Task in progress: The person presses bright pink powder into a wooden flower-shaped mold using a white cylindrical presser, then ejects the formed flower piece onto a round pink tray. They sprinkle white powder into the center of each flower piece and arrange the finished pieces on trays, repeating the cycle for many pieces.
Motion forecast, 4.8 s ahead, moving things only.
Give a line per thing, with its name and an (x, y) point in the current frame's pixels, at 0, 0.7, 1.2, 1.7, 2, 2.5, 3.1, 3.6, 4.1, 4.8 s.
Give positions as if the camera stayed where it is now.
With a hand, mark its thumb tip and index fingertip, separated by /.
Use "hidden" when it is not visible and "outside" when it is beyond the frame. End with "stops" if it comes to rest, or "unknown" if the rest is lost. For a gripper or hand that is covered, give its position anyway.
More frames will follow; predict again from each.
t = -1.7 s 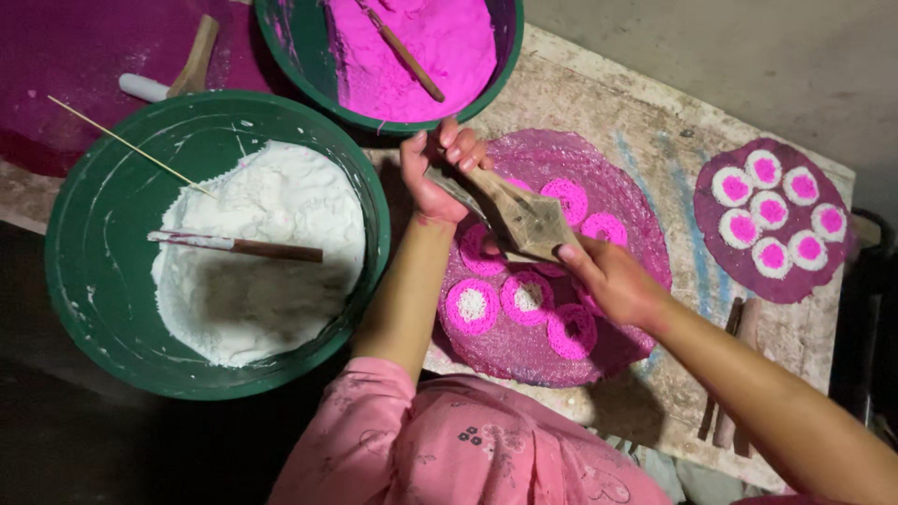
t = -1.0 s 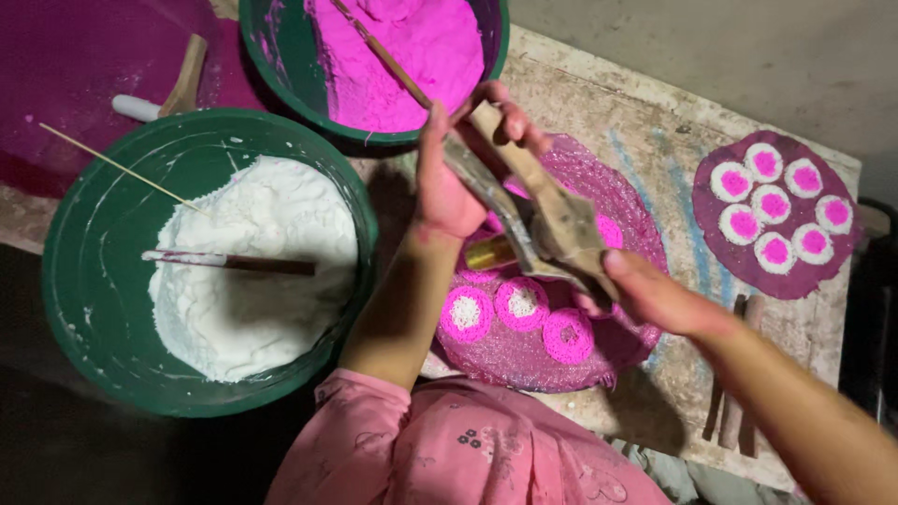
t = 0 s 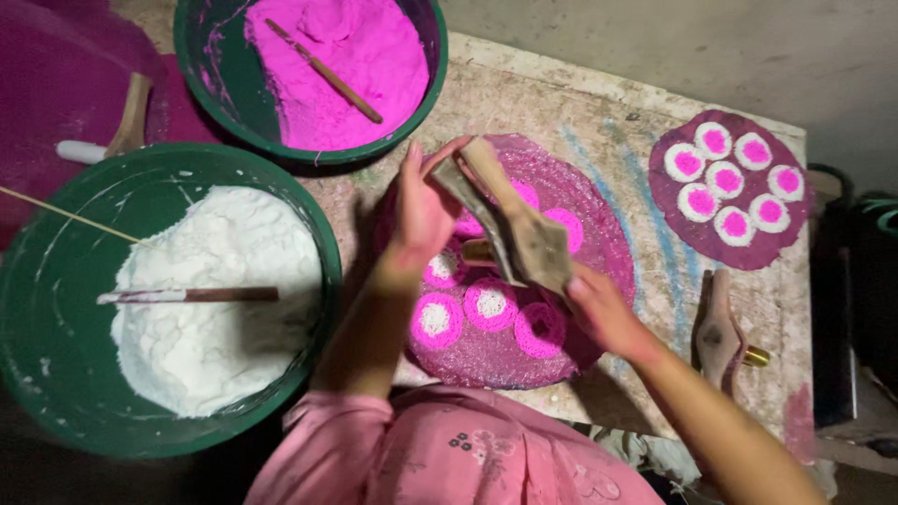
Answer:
wooden dough press with white plunger and brass nozzle: (533, 247) (715, 290) (548, 293) (507, 291) (514, 288) (571, 296) (567, 290) (619, 274) (611, 263) (602, 210)
small mesh sheet with nine pink white-centered cakes: (494, 290) (492, 264) (504, 252) stops
left hand: (415, 152)/(469, 154) (413, 293)/(403, 250) (452, 236)/(451, 189) (423, 200)/(435, 221) (431, 201)/(442, 223) (492, 196)/(502, 220) (508, 192)/(510, 215) (566, 165)/(568, 189) (571, 157)/(569, 182) (560, 99)/(557, 126)
right hand: (572, 277)/(544, 272) (734, 351)/(658, 310) (594, 324)/(568, 353) (538, 313)/(539, 306) (544, 313)/(546, 307) (611, 321)/(614, 346) (595, 316)/(595, 311) (648, 299)/(652, 316) (635, 292)/(635, 298) (623, 231)/(629, 240)

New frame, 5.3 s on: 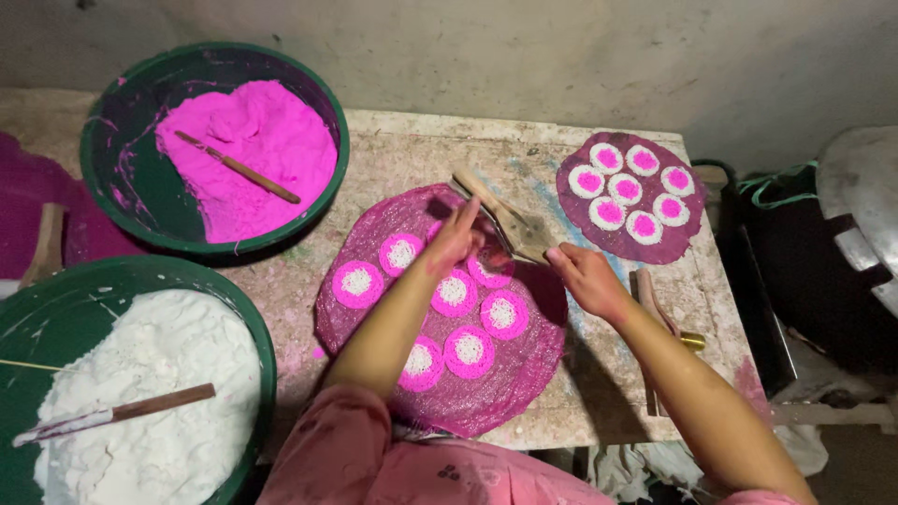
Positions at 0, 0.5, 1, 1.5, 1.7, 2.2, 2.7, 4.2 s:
wooden dough press with white plunger and brass nozzle: (523, 234) (554, 227) (478, 349) outside outside (107, 440) (24, 459) outside
flat wooden spatula with white dough residue: (116, 414) (116, 414) (116, 414) (116, 414) (116, 414) (116, 414) (138, 396) (227, 432)
left hand: (479, 180)/(500, 199) (505, 236)/(484, 197) (471, 372)/(469, 343) outside outside (158, 446)/(174, 434) (69, 435)/(28, 424) (23, 471)/outside
right hand: (547, 248)/(558, 269) (567, 246)/(564, 269) (528, 416)/(562, 360) outside (349, 484)/(360, 431) (62, 450)/outside (28, 438)/(3, 422) (218, 446)/(226, 442)

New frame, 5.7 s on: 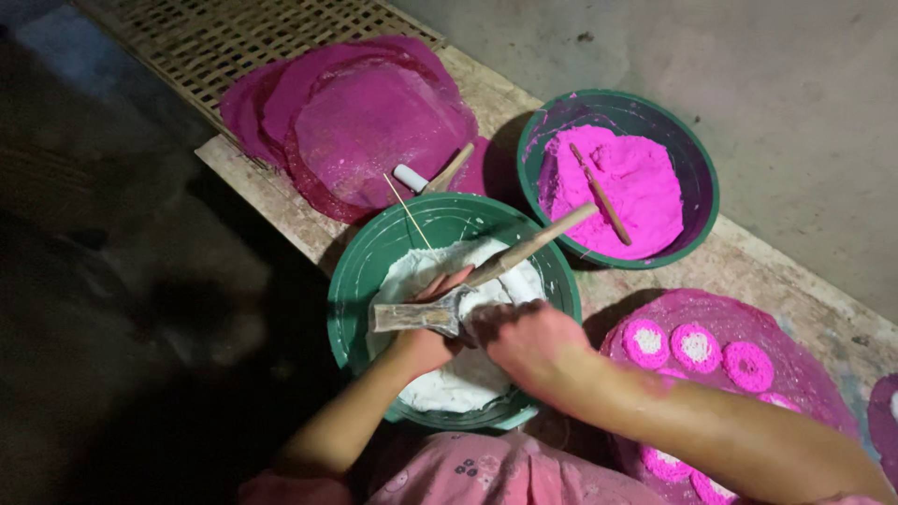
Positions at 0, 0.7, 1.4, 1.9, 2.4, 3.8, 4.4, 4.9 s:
wooden dough press with white plunger and brass nozzle: (452, 309) (439, 312) (428, 268) (407, 272) (612, 428) (796, 368) (807, 372) (879, 365)
flat wooden spatula with white dough residue: hidden (477, 316) (468, 273) (474, 329) stops
left hand: (472, 329)/(467, 274) (451, 329)/(443, 276) (432, 263)/(404, 217) (443, 284)/(454, 295) (608, 471)/(628, 440) (794, 242)/(796, 264) (813, 277)/(826, 319) (742, 365)/(764, 323)
right hand: (512, 340)/(511, 333) (521, 342)/(513, 335) (487, 301)/(471, 260) (517, 310)/(514, 246) outside (837, 405)/(799, 420) (847, 415)/(819, 436) (893, 392)/(888, 409)

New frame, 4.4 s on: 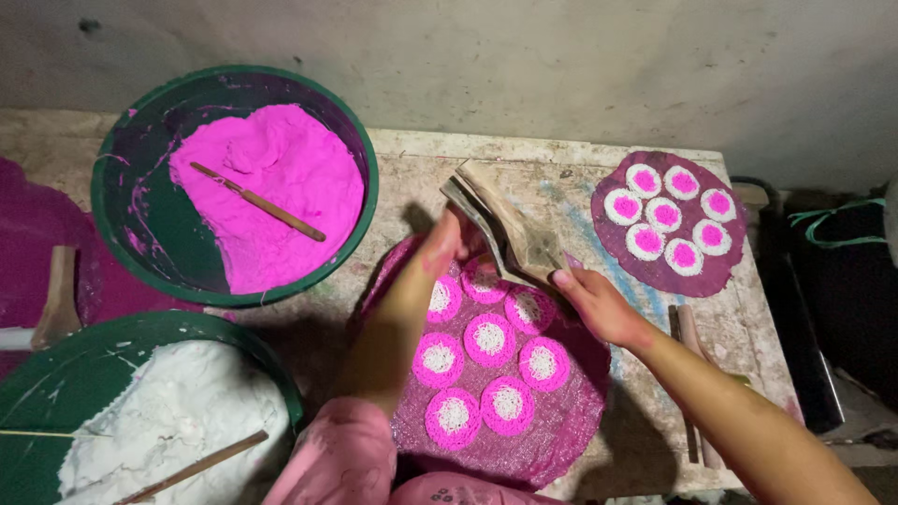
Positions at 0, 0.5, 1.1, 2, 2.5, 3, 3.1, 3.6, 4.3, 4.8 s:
wooden dough press with white plunger and brass nozzle: (525, 245) (566, 201) (527, 202) stops
pink-stained wooden dough press with brass nozzle: (690, 344) (690, 344) (690, 344) (639, 427) (663, 455) (696, 495) (696, 495) (696, 495) (696, 495) (633, 462)
small mesh sheet with nine pink white-centered cakes: (478, 346) (478, 346) (478, 346) (478, 346) (475, 351) (472, 344) (476, 347) (686, 331) (720, 325) (702, 325)
left hand: (466, 174)/(502, 200) (467, 289)/(461, 237) (378, 414)/(355, 384) (368, 392)/(349, 363) (379, 384)/(358, 356) (382, 387)/(373, 358) (389, 386)/(379, 351) (614, 302)/(639, 260) (539, 315)/(540, 283) (369, 464)/(345, 444)
right hand: (557, 275)/(557, 295) (574, 232)/(586, 239) (544, 231)/(569, 202) (608, 429)/(651, 401) (567, 336)/(575, 317) (556, 302)/(567, 299) (564, 303)/(565, 295) (813, 309)/(813, 306) (738, 400)/(754, 381) (608, 479)/(638, 448)

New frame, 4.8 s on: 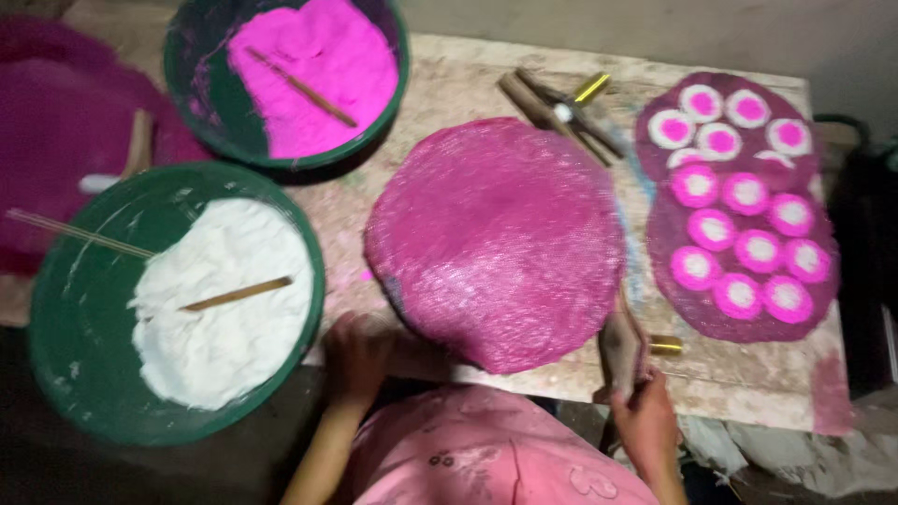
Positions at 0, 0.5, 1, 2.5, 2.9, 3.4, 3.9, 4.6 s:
wooden dough press with white plunger and brass nozzle: (563, 114) (563, 114) (563, 114) (616, 71) (708, 151) (516, 306) (478, 277) (482, 264)
pink-stained wooden dough press with brass nozzle: (624, 344) (674, 335) (682, 341) (576, 366) stops
thin white ring mold: hidden (354, 327) (464, 298) (466, 294) (465, 292) (457, 296) (446, 301) (446, 301)
left hand: (383, 338)/(362, 314) (361, 355)/(359, 350) (452, 332)/(461, 310) (449, 285)/(448, 261) (450, 278)/(457, 260) (373, 198)/(432, 206) (356, 200)/(386, 222) (365, 187)/(391, 210)
right hand: (611, 393)/(648, 370) (668, 376)/(657, 350) (646, 370)/(667, 366) (622, 83)/(635, 74) (674, 231)/(659, 207) (556, 327)/(531, 365) (499, 294)/(525, 325) (498, 289)/(512, 282)

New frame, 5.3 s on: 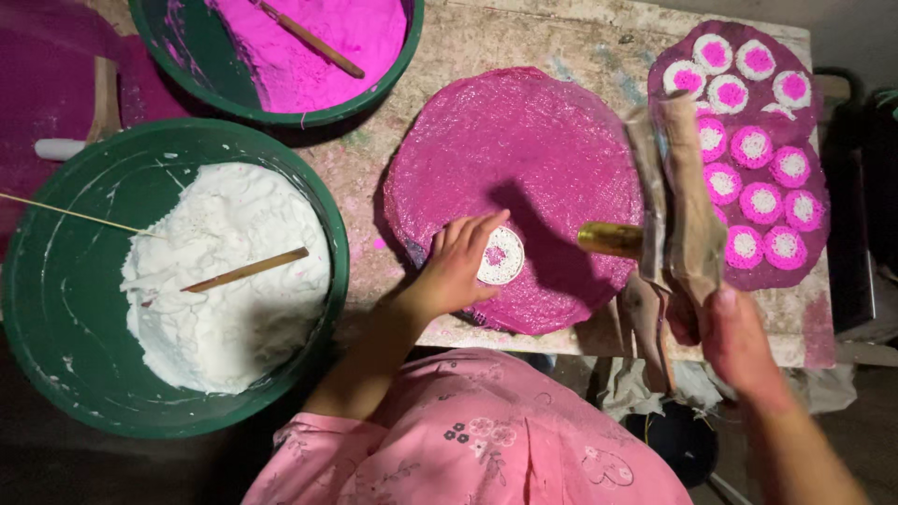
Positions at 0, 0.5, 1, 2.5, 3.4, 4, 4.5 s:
wooden dough press with white plunger and brass nozzle: (685, 245) (704, 250) (489, 361) (71, 367) (78, 330) (196, 267) (175, 266)
thin white ring mold: (497, 255) (464, 203) (443, 188) stops
flat wooden spatula with white dough residue: (241, 272) (241, 272) (241, 272) (190, 246) (196, 269) (199, 257) hidden
left hand: (495, 291)/(499, 212) (483, 239)/(455, 152) (457, 386)/(483, 304) (110, 321)/(72, 307) (108, 295)/outside (228, 279)/(199, 253) (205, 268)/(130, 215)
right hand: (727, 290)/(673, 309) (732, 307)/(666, 298) (530, 356)/(543, 301) (222, 232)/(197, 231) (208, 261)/(202, 266) (279, 249)/(225, 229) (221, 268)/(205, 250)

